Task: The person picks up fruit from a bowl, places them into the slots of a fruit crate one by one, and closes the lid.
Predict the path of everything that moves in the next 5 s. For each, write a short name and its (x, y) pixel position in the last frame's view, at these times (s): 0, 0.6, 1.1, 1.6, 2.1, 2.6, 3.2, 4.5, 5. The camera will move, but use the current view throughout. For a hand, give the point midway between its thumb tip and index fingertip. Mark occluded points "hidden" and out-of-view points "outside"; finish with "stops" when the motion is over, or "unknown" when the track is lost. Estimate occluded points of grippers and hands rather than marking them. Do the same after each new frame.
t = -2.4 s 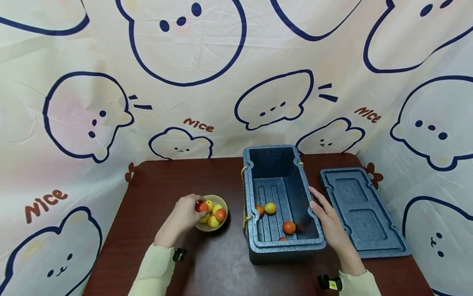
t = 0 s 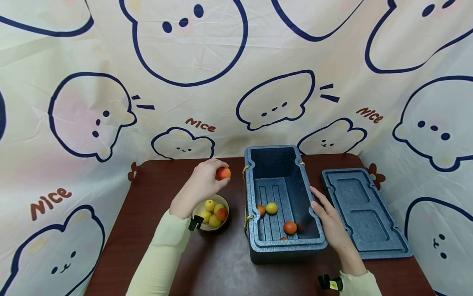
red-orange nectarine: (223, 173) (231, 168) (239, 165) (245, 165) (252, 163) (260, 161) (269, 161) (283, 166) (283, 170)
left hand: (224, 175) (232, 169) (239, 168) (245, 167) (253, 165) (261, 163) (270, 163) (283, 168) (284, 172)

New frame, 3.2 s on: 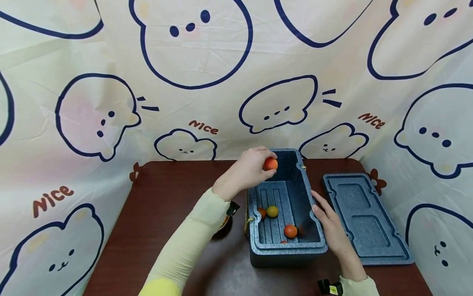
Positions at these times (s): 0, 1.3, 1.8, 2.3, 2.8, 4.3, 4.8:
red-orange nectarine: (271, 164) (284, 170) (285, 173) (285, 175) hidden (260, 184) (260, 184)
left hand: (272, 166) (285, 171) (286, 175) (286, 177) (284, 181) (216, 174) (213, 199)

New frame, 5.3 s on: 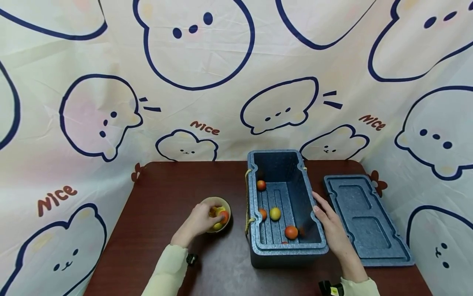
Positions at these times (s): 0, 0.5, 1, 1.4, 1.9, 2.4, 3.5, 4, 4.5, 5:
red-orange nectarine: (223, 217) (223, 216) (223, 216) (221, 215) (220, 213) (219, 210) (224, 192) (226, 184) (230, 181) (234, 177)
left hand: (218, 212) (221, 215) (222, 216) (219, 215) (218, 214) (217, 211) (223, 194) (225, 186) (229, 183) (233, 178)

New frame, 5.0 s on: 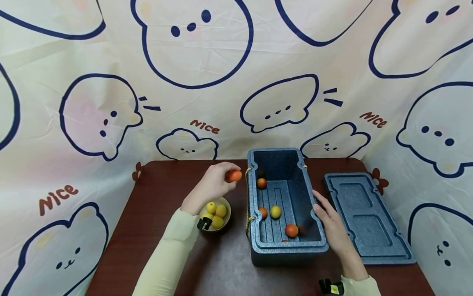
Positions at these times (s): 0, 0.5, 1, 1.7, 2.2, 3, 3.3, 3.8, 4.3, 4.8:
red-orange nectarine: (234, 175) (237, 172) (239, 168) (245, 164) (251, 164) (259, 165) (261, 166) (266, 167) (272, 168) (277, 171)
left hand: (233, 176) (236, 173) (239, 169) (245, 167) (251, 165) (260, 167) (261, 167) (266, 169) (272, 170) (277, 173)

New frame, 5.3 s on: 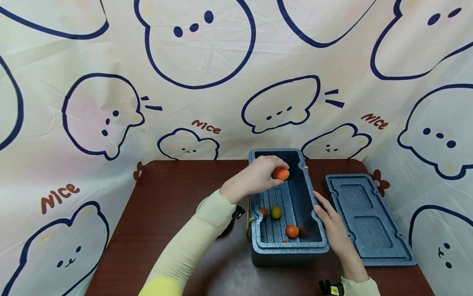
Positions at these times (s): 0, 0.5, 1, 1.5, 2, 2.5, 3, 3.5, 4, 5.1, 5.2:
red-orange nectarine: (281, 173) (281, 177) (282, 187) stops
left hand: (281, 176) (282, 178) (281, 179) (279, 178) (259, 168) (227, 176) (212, 193) (211, 202) (213, 205) (212, 209) (212, 209)

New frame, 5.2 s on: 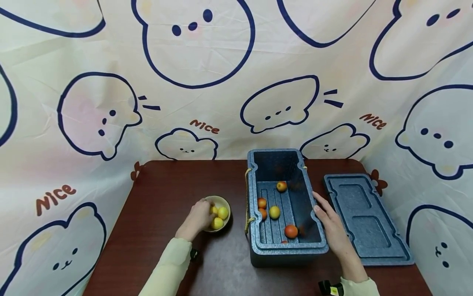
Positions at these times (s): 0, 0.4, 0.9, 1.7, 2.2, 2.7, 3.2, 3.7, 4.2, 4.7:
small yellow fruit: (213, 210) (212, 209) (210, 207) (213, 198) (217, 188) (223, 177) (229, 171) (232, 166) (235, 165) (239, 162)
left hand: (211, 210) (210, 209) (208, 206) (211, 197) (214, 188) (220, 176) (227, 171) (230, 167) (233, 165) (237, 163)

